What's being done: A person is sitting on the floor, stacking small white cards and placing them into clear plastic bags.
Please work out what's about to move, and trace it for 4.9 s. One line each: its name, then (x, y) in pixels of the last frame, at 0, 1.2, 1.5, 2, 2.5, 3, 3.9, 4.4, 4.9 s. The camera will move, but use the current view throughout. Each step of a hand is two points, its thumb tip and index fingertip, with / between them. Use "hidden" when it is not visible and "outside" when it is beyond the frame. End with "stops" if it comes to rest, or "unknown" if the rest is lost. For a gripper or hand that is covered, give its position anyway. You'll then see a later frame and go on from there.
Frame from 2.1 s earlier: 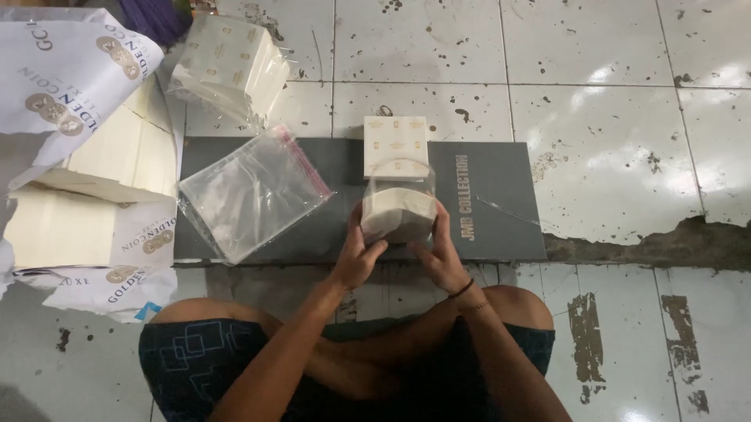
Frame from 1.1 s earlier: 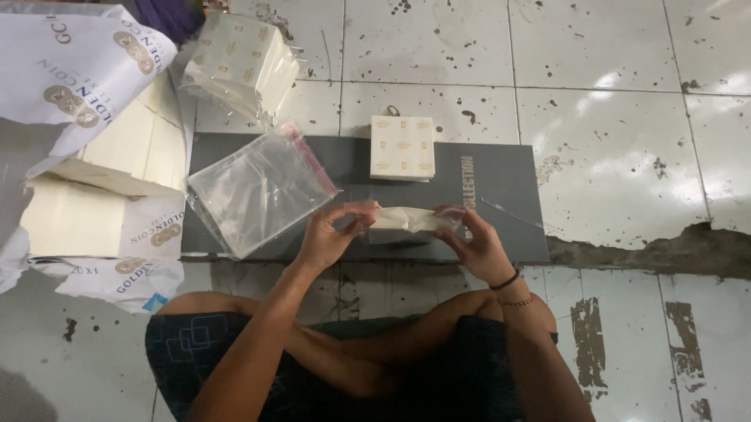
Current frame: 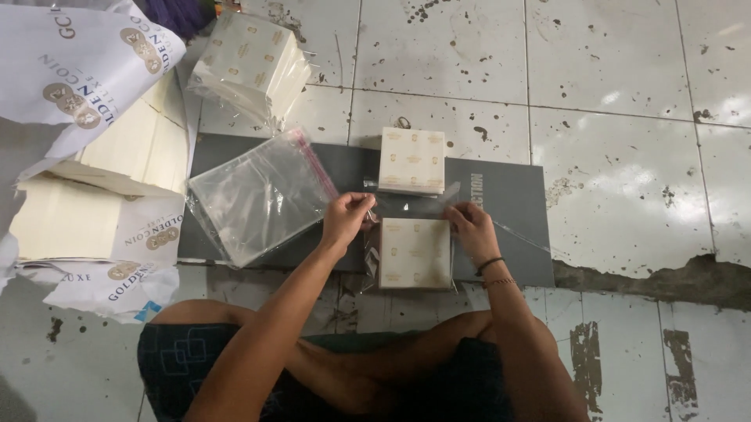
thin clear adhesive backing strip: hidden hidden hidden (390, 192) (624, 269) hidden hidden hidden hidden
left hand: (376, 196)/(372, 197) (363, 194)/(367, 192) (366, 195)/(370, 190) (364, 195)/(366, 194) (365, 190)/(369, 195) (374, 206)/(368, 202) (386, 217)/(380, 215) (377, 216)/(375, 212) (377, 200)/(370, 206)
right hand: (448, 210)/(447, 211) (392, 180)/(394, 180) (373, 191)/(379, 197) (407, 180)/(407, 178) (649, 279)/(674, 282) (455, 209)/(457, 207) (443, 221)/(443, 218) (449, 219)/(454, 215) (457, 207)/(452, 213)

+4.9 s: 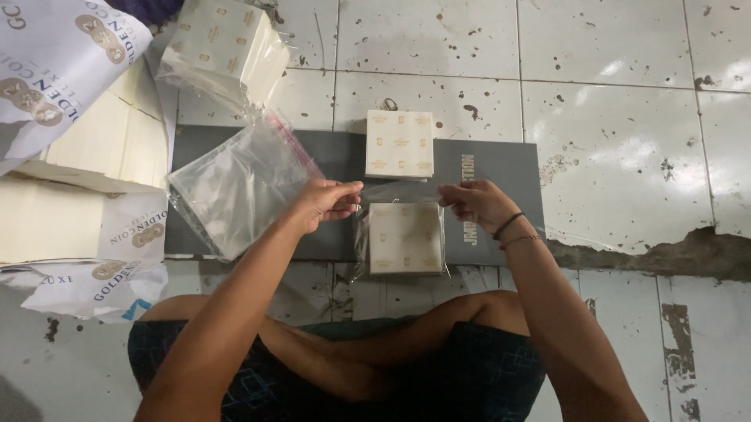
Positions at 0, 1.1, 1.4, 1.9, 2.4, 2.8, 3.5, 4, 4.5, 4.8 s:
stack of white cards with gold print: (405, 238) (405, 239) (404, 238) (404, 238) (394, 233) (401, 235) (400, 230) (215, 53) (206, 21) (209, 25)
clear plastic bag: (401, 229) (401, 239) (401, 238) (402, 238) (394, 233) (401, 235) (399, 227) (212, 54) (203, 22) (206, 26)
left hand: (362, 185)/(355, 192) (359, 227)/(345, 222) (362, 233)/(352, 225) (361, 234)/(362, 220) (372, 245)/(337, 204) (384, 258)/(371, 227) (383, 246)/(382, 230) (228, 76)/(240, 110) (210, 32)/(219, 71) (238, 113)/(222, 135)
right hand: (446, 188)/(441, 195) (442, 229)/(441, 223) (441, 233)/(441, 227) (429, 233)/(442, 227) (426, 249)/(426, 215) (427, 248)/(437, 210) (422, 238)/(427, 230) (417, 273)/(412, 264) unknown

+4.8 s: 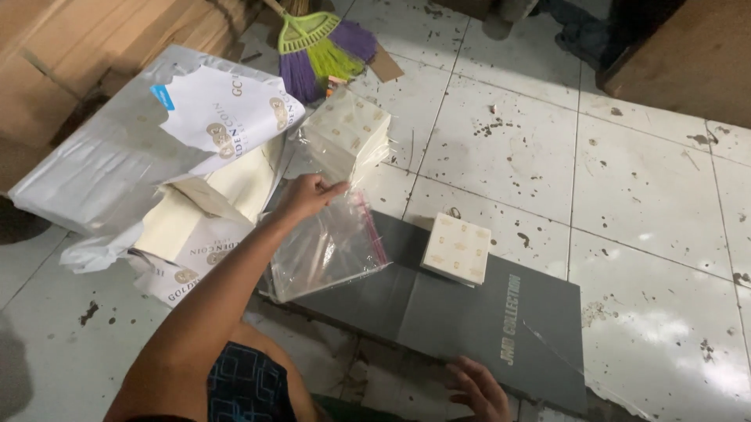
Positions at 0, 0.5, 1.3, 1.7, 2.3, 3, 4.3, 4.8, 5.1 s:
stack of white cards with gold print: (456, 247) (456, 247) (456, 247) (456, 247) (456, 247) (456, 247) (455, 253) (508, 267) (528, 310)
clear plastic bag: hidden (320, 241) (328, 238) (403, 252) (429, 317) (393, 287) (435, 321) hidden hidden
left hand: (347, 187)/(326, 199) (331, 296)/(314, 236) (335, 297)/(325, 240) (351, 285)/(333, 234) (409, 314)/(404, 311) (414, 334)/(416, 316) (445, 243)/(429, 235) (494, 272)/(484, 239) (514, 319)/(513, 294)
right hand: (453, 382)/(451, 360) (388, 260)/(392, 249) (388, 233)/(387, 234) (442, 271)/(441, 270) (470, 338)/(475, 326) (433, 303)/(428, 304) (475, 244)/(490, 251) (517, 290)/(531, 271) (533, 333)/(550, 315)

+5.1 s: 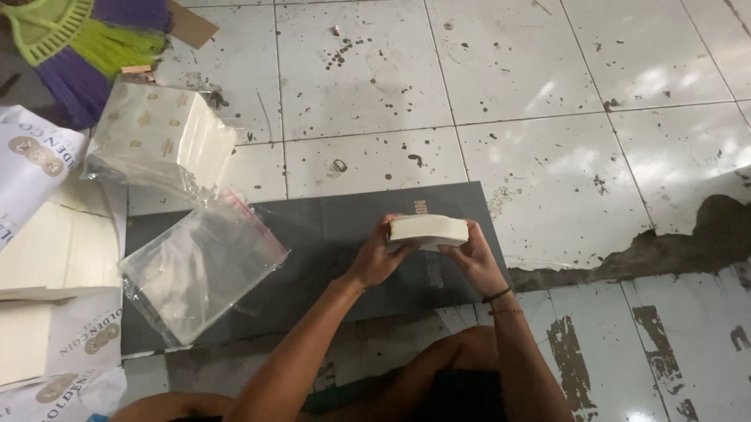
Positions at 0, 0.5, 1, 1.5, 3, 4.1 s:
stack of white cards with gold print: (428, 230) (428, 229) (428, 243) (429, 230) (427, 255) (379, 300)
left hand: (417, 246)/(407, 222) (431, 246)/(409, 222) (426, 254)/(402, 214) (427, 240)/(411, 218) (432, 257)/(411, 244) (323, 295)/(313, 283)
right hand: (441, 249)/(450, 224) (428, 247)/(445, 215) (431, 257)/(441, 224) (432, 248)/(441, 220) (439, 263)/(442, 245) (395, 297)/(395, 277)

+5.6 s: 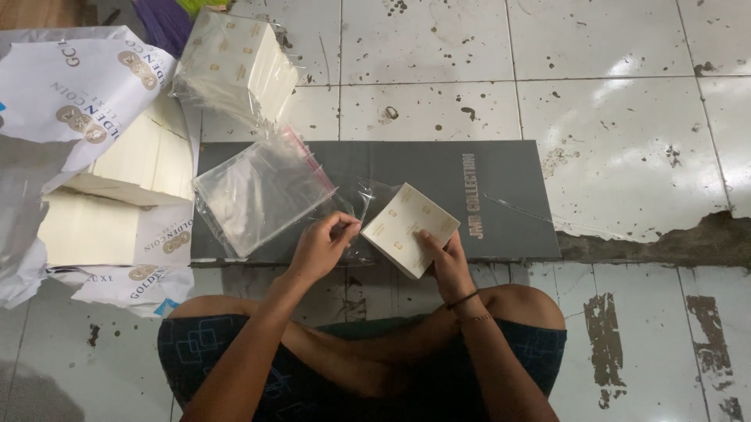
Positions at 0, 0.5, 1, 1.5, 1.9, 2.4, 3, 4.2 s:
stack of white cards with gold print: (410, 229) (394, 242) (388, 248) (390, 244) (400, 241) (397, 246) (409, 241) (428, 236)
clear plastic bag: (356, 213) (350, 214) (335, 216) (336, 210) (347, 205) (352, 187) (359, 207) (376, 212)
left hand: (359, 227)/(358, 225) (366, 223)/(365, 221) (370, 228)/(370, 224) (372, 230)/(372, 226) (382, 232)/(377, 218) (385, 212)/(393, 195) (349, 219)/(342, 210) (366, 236)/(368, 229)
right hand: (421, 228)/(430, 221) (402, 241)/(412, 231) (397, 244)/(407, 233) (397, 245)/(408, 231) (405, 241)/(418, 230) (400, 241)/(415, 226) (421, 240)/(433, 230) (442, 239)/(444, 227)

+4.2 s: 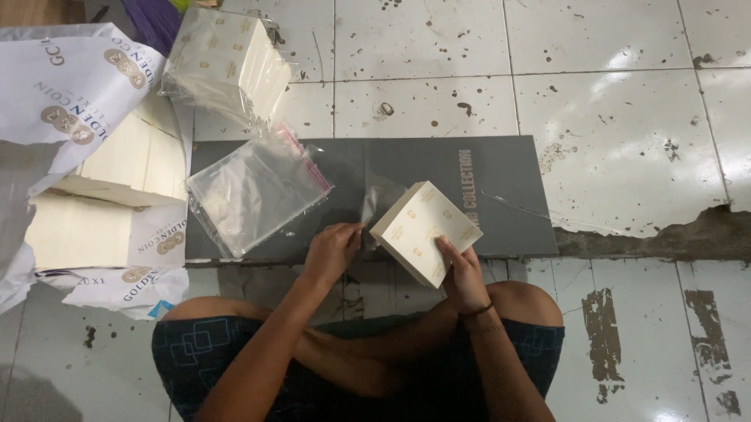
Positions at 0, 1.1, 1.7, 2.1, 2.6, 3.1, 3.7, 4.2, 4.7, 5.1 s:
stack of white cards with gold print: (426, 232) (426, 237) (419, 235) (424, 230) (429, 223) (418, 223) (418, 219) (418, 224) (421, 228) (424, 209)
clear plastic bag: (373, 209) (373, 184) (361, 190) (377, 185) (386, 168) (400, 177) (419, 204) (425, 211) (426, 216) (443, 211)
left hand: (364, 233)/(366, 226) (389, 223)/(389, 219) (390, 233)/(390, 233) (400, 228)/(397, 216) (405, 219)/(362, 198) (419, 238)/(396, 239) (399, 208)/(384, 207) (414, 233)/(402, 234) (392, 248)/(388, 254) (403, 249)/(385, 222)
right hand: (440, 235)/(442, 223) (437, 235)/(443, 227) (429, 237)/(443, 229) (434, 236)/(446, 228) (440, 232)/(445, 228) (429, 245)/(432, 227) (430, 239)/(440, 214) (433, 239)/(434, 221) (441, 235)/(444, 220) (444, 215)/(444, 190)

